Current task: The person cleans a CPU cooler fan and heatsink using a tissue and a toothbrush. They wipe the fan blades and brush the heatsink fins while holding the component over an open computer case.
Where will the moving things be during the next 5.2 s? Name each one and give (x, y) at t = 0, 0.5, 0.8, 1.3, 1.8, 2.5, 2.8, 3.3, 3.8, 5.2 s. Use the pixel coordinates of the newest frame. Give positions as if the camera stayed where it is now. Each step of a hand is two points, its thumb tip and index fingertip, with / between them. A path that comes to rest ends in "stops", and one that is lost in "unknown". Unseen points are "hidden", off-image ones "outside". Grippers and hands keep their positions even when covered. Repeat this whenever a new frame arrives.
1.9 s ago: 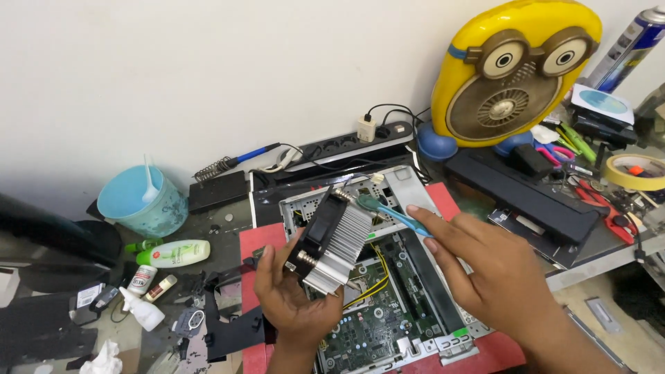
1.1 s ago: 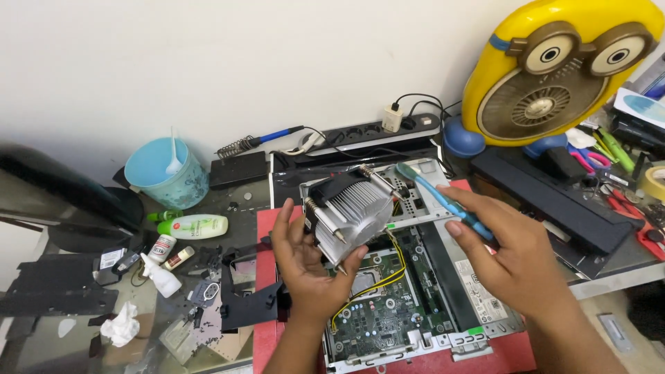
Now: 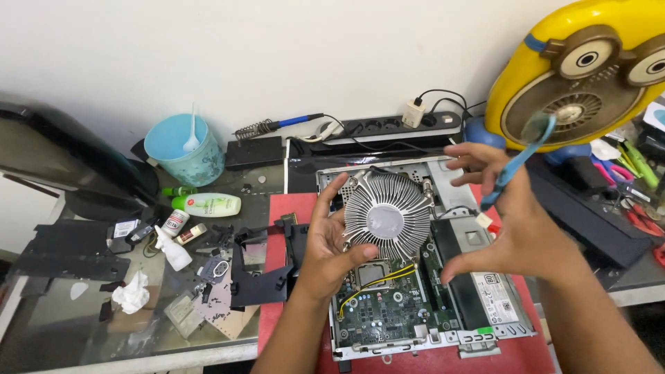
CPU cooler with black fan and silver heatsink: (388, 215) (384, 217) (385, 216) (369, 218) (361, 237) (374, 237) (373, 238) (374, 236) (373, 232) (375, 229)
blue toothbrush: (515, 164) (504, 198) (475, 235) (411, 265) (442, 221) (457, 208) (454, 207) (433, 224) (434, 225) (463, 242)
left hand: (375, 249)/(344, 177) (365, 247)/(349, 181) (361, 250)/(335, 174) (386, 256)/(320, 173) (348, 266)/(324, 170) (381, 278)/(307, 178) (385, 277)/(305, 189) (384, 269)/(311, 198) (386, 265)/(310, 197) (395, 256)/(328, 231)
right hand: (446, 281)/(479, 189) (412, 260)/(459, 216) (408, 262)/(454, 236) (398, 275)/(426, 257) (459, 237)/(459, 242) (476, 225)/(482, 199) (478, 229)/(481, 199) (452, 246)/(462, 224) (462, 240)/(459, 219) (483, 258)/(480, 236)

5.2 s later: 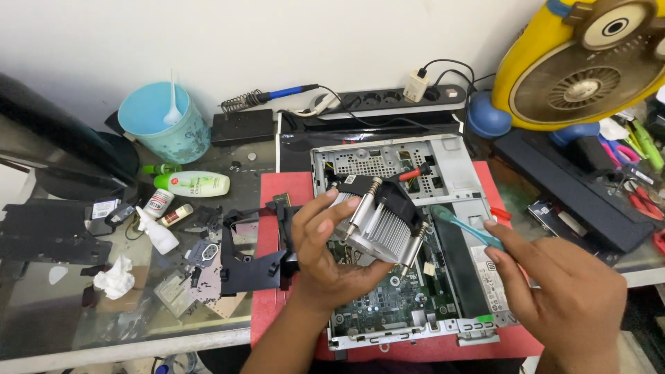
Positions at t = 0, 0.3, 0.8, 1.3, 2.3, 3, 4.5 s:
CPU cooler with black fan and silver heatsink: (380, 219) (380, 219) (373, 211) (378, 213) (382, 224) (382, 221) (365, 209)
blue toothbrush: (473, 231) (479, 230) (460, 245) (472, 248) (464, 257) (487, 238) (439, 259)
left hand: (400, 247)/(329, 225) (394, 243)/(325, 225) (395, 248)/(300, 185) (402, 251)/(307, 178) (408, 266)/(319, 192) (399, 263)/(304, 178) (378, 241)/(285, 169)
right hand: (493, 249)/(492, 225) (498, 249)/(497, 226) (479, 264)/(470, 235) (480, 264)/(493, 242) (489, 286)/(493, 245) (514, 257)/(524, 227) (459, 270)/(473, 249)

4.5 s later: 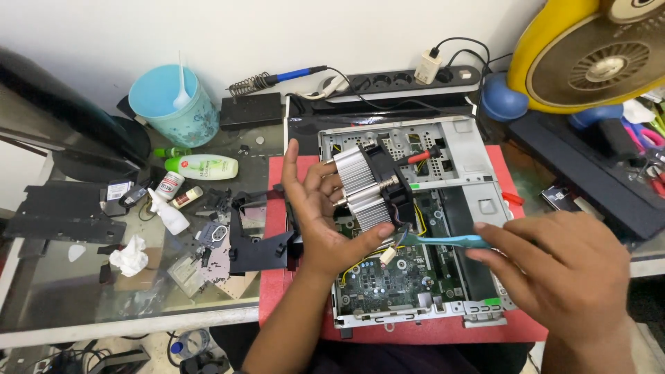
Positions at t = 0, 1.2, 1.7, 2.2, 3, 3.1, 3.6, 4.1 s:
CPU cooler with black fan and silver heatsink: (374, 188) (375, 190) (379, 194) (385, 205) (394, 212) (396, 211) (396, 209) (392, 206)
blue toothbrush: (449, 241) (467, 224) (488, 222) (501, 210) (465, 199) (458, 197) (466, 199) (465, 195)
left hand: (387, 221)/(293, 148) (387, 226)/(292, 147) (396, 240)/(291, 155) (403, 242)/(302, 185) (413, 245)/(338, 200) (414, 251)/(343, 206) (415, 237)/(348, 210) (413, 228)/(346, 207)
right hand: (469, 251)/(484, 230) (492, 231)/(510, 211) (515, 233)/(528, 203) (526, 232)/(533, 193) (490, 211)/(504, 184) (477, 209)/(496, 187) (491, 210)/(504, 187) (489, 208)/(502, 185)

